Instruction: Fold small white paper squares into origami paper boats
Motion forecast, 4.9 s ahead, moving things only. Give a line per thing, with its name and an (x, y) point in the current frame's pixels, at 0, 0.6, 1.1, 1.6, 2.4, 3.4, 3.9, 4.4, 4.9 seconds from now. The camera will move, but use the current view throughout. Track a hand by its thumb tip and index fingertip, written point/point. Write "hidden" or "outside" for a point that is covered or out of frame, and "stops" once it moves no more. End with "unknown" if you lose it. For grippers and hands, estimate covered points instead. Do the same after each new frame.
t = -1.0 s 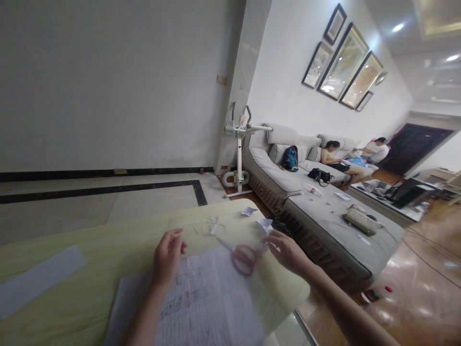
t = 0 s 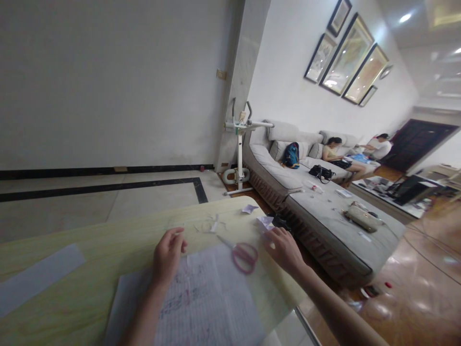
folded white paper boat: hidden (268, 233) (266, 233) (264, 231) (262, 229) (257, 231) stops
left hand: (183, 235)/(184, 231) (183, 234)/(184, 231) (184, 233)/(187, 230) (184, 234)/(185, 232) (183, 234)/(186, 231) (180, 233)/(183, 232) (181, 231)/(184, 230) (167, 227)/(175, 228) (163, 226)/(169, 225)
right hand: (268, 242)/(265, 239) (264, 242)/(262, 236) (268, 236)/(270, 225) unknown

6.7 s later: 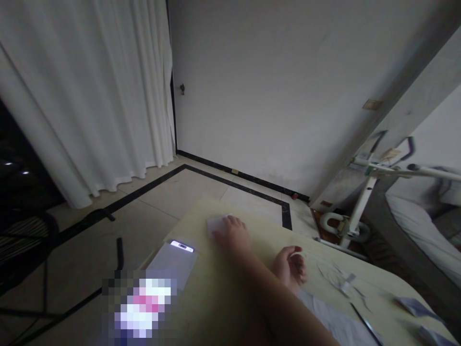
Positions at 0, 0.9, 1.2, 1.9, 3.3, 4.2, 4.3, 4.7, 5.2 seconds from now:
white paper square: (215, 225) (247, 211) (311, 240) (311, 253) (315, 257) (300, 248) (300, 248) (297, 249) (294, 248)
left hand: (296, 247)/(299, 250) (292, 242)/(301, 251) (285, 236)/(297, 245) (304, 252)/(298, 253) (306, 255)/(300, 253) (300, 251)/(293, 248) (299, 251)/(292, 246) (296, 249)/(290, 248) (295, 250)/(288, 251)
right hand: (216, 232)/(222, 221) (250, 214)/(247, 212) (323, 236)/(312, 242) (332, 260)/(325, 272) (335, 262)/(329, 267) (325, 264)/(323, 253) (325, 265)/(324, 251) (324, 268)/(323, 254) (323, 268)/(316, 263)

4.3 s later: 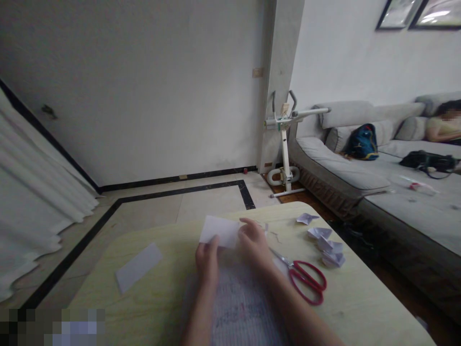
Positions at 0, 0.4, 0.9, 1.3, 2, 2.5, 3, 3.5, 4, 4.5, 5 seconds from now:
white paper square: (221, 232) (220, 233) (218, 234) (219, 235) (223, 235) (226, 238) (222, 236) (224, 237) (227, 239) (229, 239) (231, 242)
left hand: (218, 236)/(217, 232) (216, 236)/(217, 234) (217, 236)/(218, 238) (219, 236)/(220, 239) (223, 237)/(223, 239) (228, 239)/(227, 242) (223, 237)/(222, 238) (224, 238)/(223, 238) (227, 239)/(226, 240) (228, 239)/(228, 241) (231, 241)/(231, 244)
right hand: (241, 233)/(240, 221) (242, 236)/(239, 224) (240, 236)/(235, 235) (241, 238)/(235, 235) (241, 238)/(236, 235) (242, 238)/(237, 234) (244, 237)/(243, 242) (244, 236)/(245, 241) stops

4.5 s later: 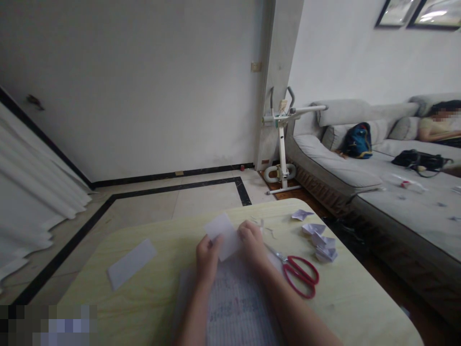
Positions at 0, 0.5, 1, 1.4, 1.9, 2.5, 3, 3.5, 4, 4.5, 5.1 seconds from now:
white paper square: (224, 235) (226, 238) (226, 238) (228, 239) (224, 232) (229, 224) (232, 228) (226, 230) (220, 232) (219, 232) (229, 242)
right hand: (242, 230)/(244, 237) (243, 229)/(243, 236) (244, 229)/(244, 236) (243, 228)/(244, 235) (234, 230)/(236, 235) (236, 223)/(238, 227) (236, 225)/(235, 222) (235, 230)/(232, 219) (231, 240)/(224, 220) (224, 243)/(222, 222) (231, 232)/(230, 235)

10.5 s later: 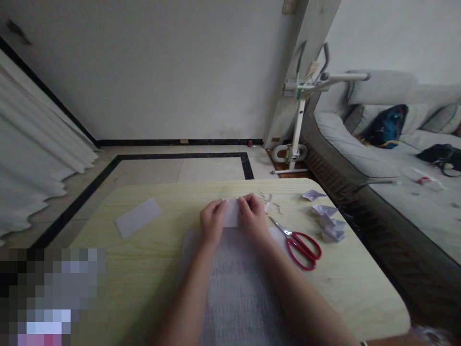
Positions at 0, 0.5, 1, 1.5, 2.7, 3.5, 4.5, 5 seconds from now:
white paper square: (230, 213) (231, 214) (234, 211) (234, 215) (237, 203) (236, 204) (230, 199) (232, 197)
left hand: (227, 202)/(229, 207) (227, 202)/(229, 207) (231, 204)/(228, 196) (232, 204)/(232, 198) (233, 205)/(229, 197) (232, 205)/(229, 198) (224, 201)/(220, 194) (223, 200)/(218, 194)
right hand: (240, 198)/(241, 205) (237, 201)/(238, 203) (240, 199)/(239, 203) (238, 201)/(235, 204) (248, 195)/(246, 199) (246, 195)/(245, 199) (243, 195)/(240, 207) (228, 206)/(226, 214)

